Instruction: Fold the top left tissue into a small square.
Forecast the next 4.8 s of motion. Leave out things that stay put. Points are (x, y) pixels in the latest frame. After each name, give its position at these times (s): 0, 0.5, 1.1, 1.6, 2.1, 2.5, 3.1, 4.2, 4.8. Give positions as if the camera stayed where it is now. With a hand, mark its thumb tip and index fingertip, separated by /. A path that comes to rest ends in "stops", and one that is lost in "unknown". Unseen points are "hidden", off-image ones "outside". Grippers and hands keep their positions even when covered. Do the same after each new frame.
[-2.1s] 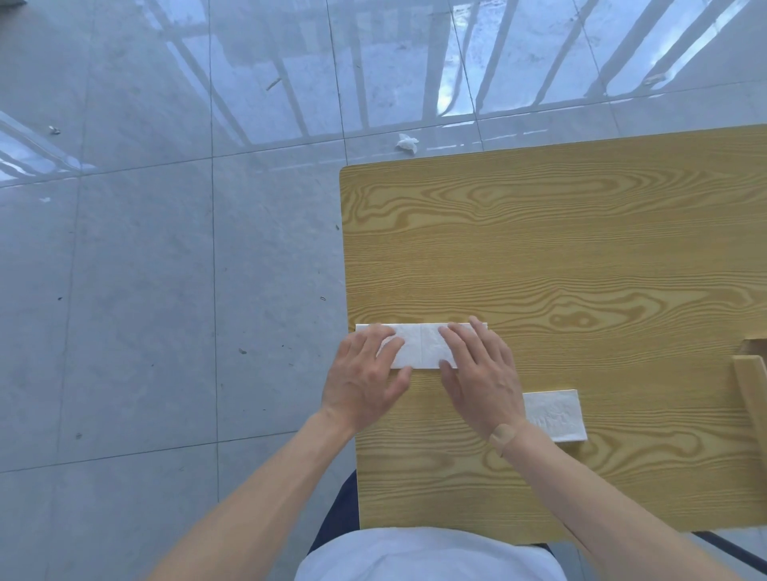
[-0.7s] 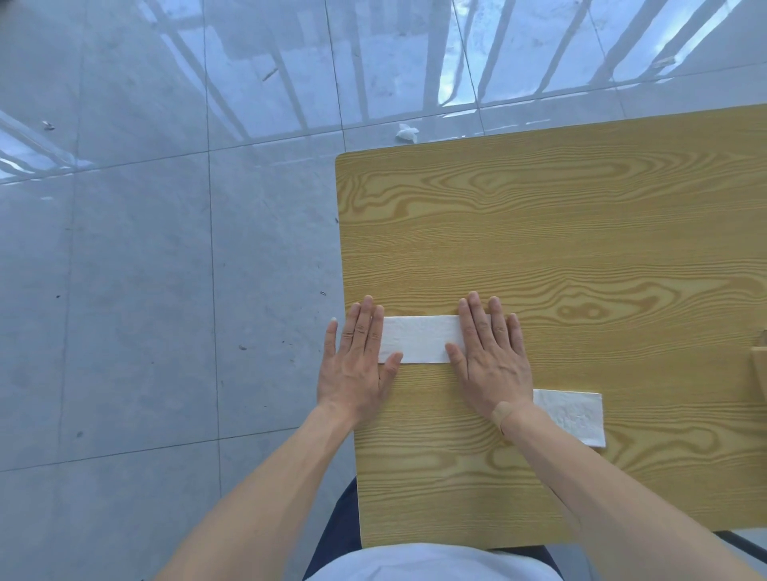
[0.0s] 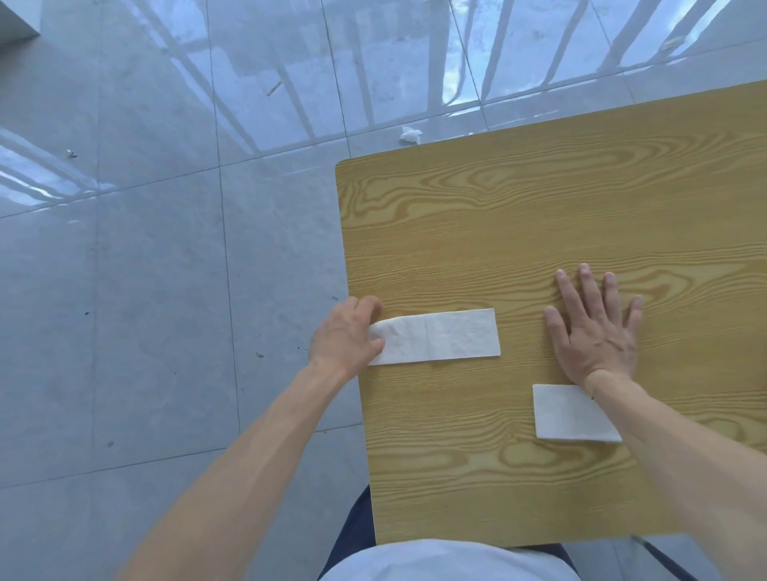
white paper tissue: (434, 337) (432, 337) (458, 330) (480, 332) (476, 330) (463, 332) (461, 333) (452, 367) (568, 421)
left hand: (377, 337)/(378, 311) (375, 337)/(371, 333) (429, 315)/(429, 296) (477, 323)/(475, 291) (495, 329)/(478, 291) (437, 321)/(429, 294) (432, 325)/(427, 307) (422, 366)/(422, 364) (528, 419)/(529, 423)
right hand: (553, 307)/(566, 272) (555, 308)/(567, 273) (554, 308)/(566, 272) (554, 309)/(565, 273) (552, 309)/(564, 272) (552, 306)/(561, 274) (482, 330)/(485, 308) (481, 379)/(480, 374) (599, 418)/(605, 416)

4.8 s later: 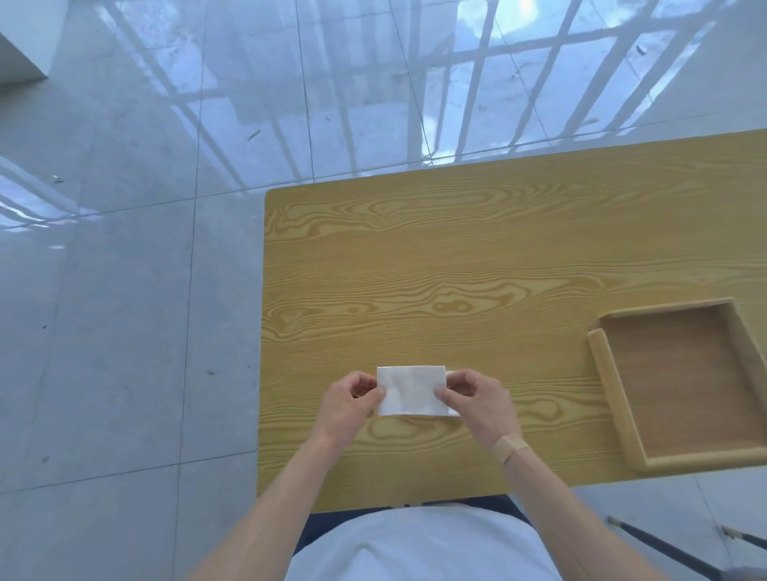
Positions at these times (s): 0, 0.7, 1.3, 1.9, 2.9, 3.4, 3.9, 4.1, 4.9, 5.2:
white paper tissue: (411, 391) (437, 393) (433, 393) (433, 392) (432, 391) (432, 391) (431, 393) (431, 392) (436, 386) (434, 394)
left hand: (384, 391)/(383, 393) (411, 391)/(408, 396) (406, 393)/(402, 396) (407, 391)/(402, 395) (406, 390)/(399, 396) (410, 385)/(401, 366) (410, 384)/(406, 370) (409, 385)/(407, 369) (412, 394)/(414, 383) (408, 401)/(412, 389)
right hand: (437, 390)/(443, 389) (464, 397)/(468, 398) (457, 394)/(463, 396) (457, 392)/(464, 397) (458, 391)/(471, 392) (451, 400)/(456, 367) (448, 394)/(455, 372) (448, 392)/(453, 369) (455, 399)/(458, 390) (457, 408)/(457, 400)

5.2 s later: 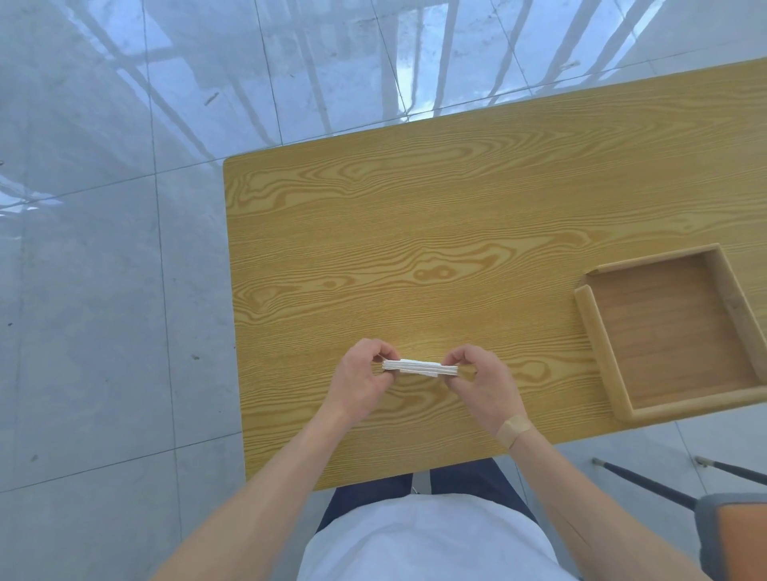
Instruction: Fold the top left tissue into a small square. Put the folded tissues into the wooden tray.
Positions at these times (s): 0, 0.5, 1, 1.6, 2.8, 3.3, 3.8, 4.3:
white paper tissue: (419, 365) (427, 368) (524, 377) outside (695, 326) (686, 344) (675, 345) (679, 345)
left hand: (394, 374)/(397, 362) (403, 370)/(404, 363) (491, 370)/(498, 366) (721, 410)/(728, 407) (666, 333)/(665, 328) (662, 347)/(660, 345) (649, 349)/(647, 346) (652, 345)/(646, 343)
right hand: (444, 377)/(444, 369) (450, 370)/(453, 365) (567, 387)/(569, 375) outside (730, 318)/(734, 312) (718, 335)/(710, 332) (712, 337)/(704, 335) (713, 334)/(709, 329)

